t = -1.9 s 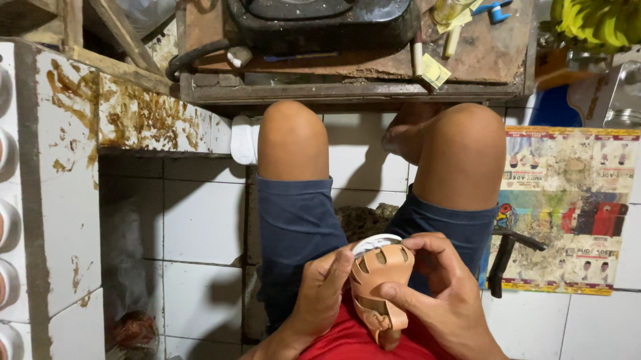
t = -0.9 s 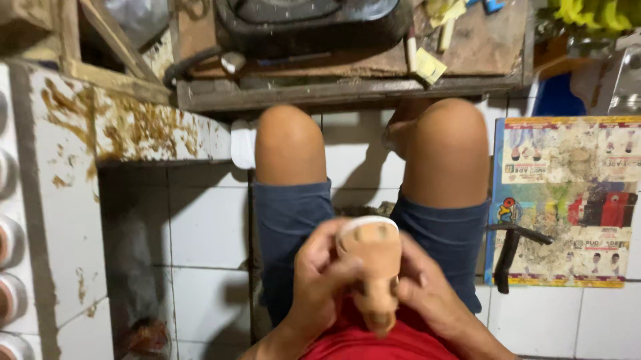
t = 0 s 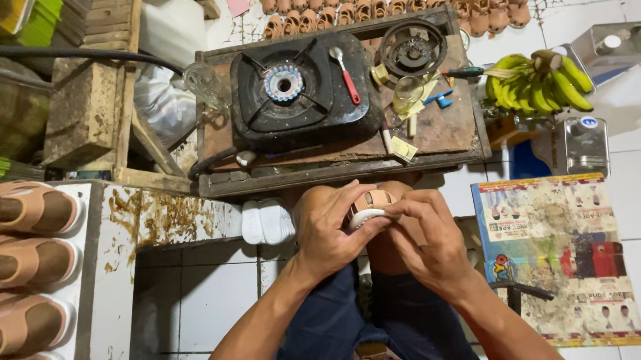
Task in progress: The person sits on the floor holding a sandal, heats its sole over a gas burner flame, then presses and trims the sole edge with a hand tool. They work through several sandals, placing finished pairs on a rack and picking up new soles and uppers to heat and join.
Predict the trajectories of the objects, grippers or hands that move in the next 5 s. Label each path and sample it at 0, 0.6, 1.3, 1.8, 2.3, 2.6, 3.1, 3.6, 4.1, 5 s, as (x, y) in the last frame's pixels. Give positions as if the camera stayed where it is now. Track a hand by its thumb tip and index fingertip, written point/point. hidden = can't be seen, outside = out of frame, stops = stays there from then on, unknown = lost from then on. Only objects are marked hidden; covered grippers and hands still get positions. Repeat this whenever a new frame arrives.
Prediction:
tan sandal with white sole on a shoe last: (372, 210) (372, 278) (368, 311) (370, 312) (374, 316) (376, 323) (372, 317) (399, 312) (399, 293) (373, 287)
dark T-shaped cobbler's hammer: (517, 292) (517, 292) (517, 292) (517, 292) (517, 292) (517, 292) (517, 292) (517, 292) (517, 292) (455, 259)
left hand: (383, 222)/(370, 189) (351, 266)/(354, 230) (373, 326)/(372, 271) (384, 340)/(379, 280) (393, 341)/(384, 283) (395, 352)/(388, 292) (387, 343)/(380, 283) (405, 317)/(385, 260) (411, 322)/(394, 255) (359, 273)/(379, 245)
right hand: (389, 226)/(393, 203) (382, 335)/(388, 267) (399, 304)/(389, 266) (402, 313)/(397, 277) (411, 313)/(405, 281) (411, 316)/(410, 293) (419, 323)/(407, 293) outside/(416, 269) (425, 316)/(428, 262) (428, 263)/(404, 258)

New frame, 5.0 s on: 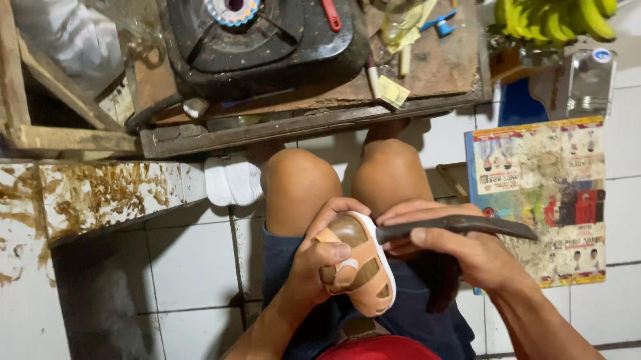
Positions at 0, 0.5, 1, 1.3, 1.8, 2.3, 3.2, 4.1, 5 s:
tan sandal with white sole on a shoe last: (359, 262) (362, 258) (360, 257) (354, 254) (366, 245) (373, 274) (369, 283) (365, 263) (362, 261)
dark T-shaped cobbler's hammer: (453, 230) (468, 257) (473, 285) (473, 296) (491, 299) (479, 244) (478, 276) (477, 312) (472, 288)
left hand: (342, 249)/(364, 213) (346, 244)/(365, 209) (334, 236)/(356, 202) (326, 227)/(348, 195) (299, 219)/(332, 203) (390, 315)/(380, 262) (368, 248)/(374, 239) (357, 225)/(371, 228) (366, 238)/(364, 224)
right hand: (421, 235)/(393, 229) (419, 265)/(399, 249) (431, 295)/(406, 278) (436, 301)/(406, 281) (464, 290)/(438, 258) (458, 257)/(418, 254) (437, 290)/(412, 269) (430, 309)/(413, 289) (419, 289)/(405, 268)

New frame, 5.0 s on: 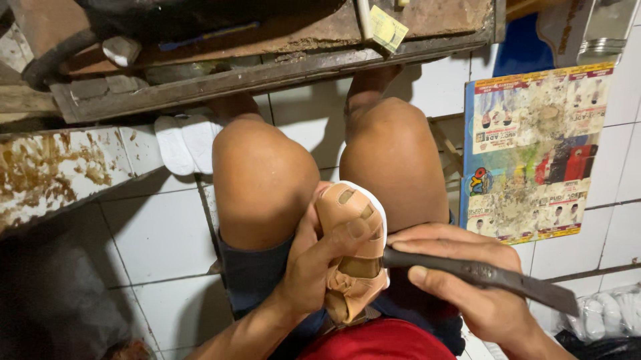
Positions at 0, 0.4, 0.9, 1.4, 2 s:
tan sandal with white sole on a shoe last: (354, 250) (357, 254) (357, 265) (359, 255) (362, 265)
dark T-shaped cobbler's hammer: (477, 276) (482, 257) (490, 255) (498, 261) (497, 234)
left hand: (359, 225)/(355, 203) (362, 229)/(359, 207) (356, 220)/(362, 209) (382, 245)/(365, 226) (382, 239)/(373, 217)
right hand: (416, 274)/(400, 250) (426, 253)/(409, 229) (425, 256)/(406, 227) (430, 251)/(412, 224) (439, 247)/(415, 222)

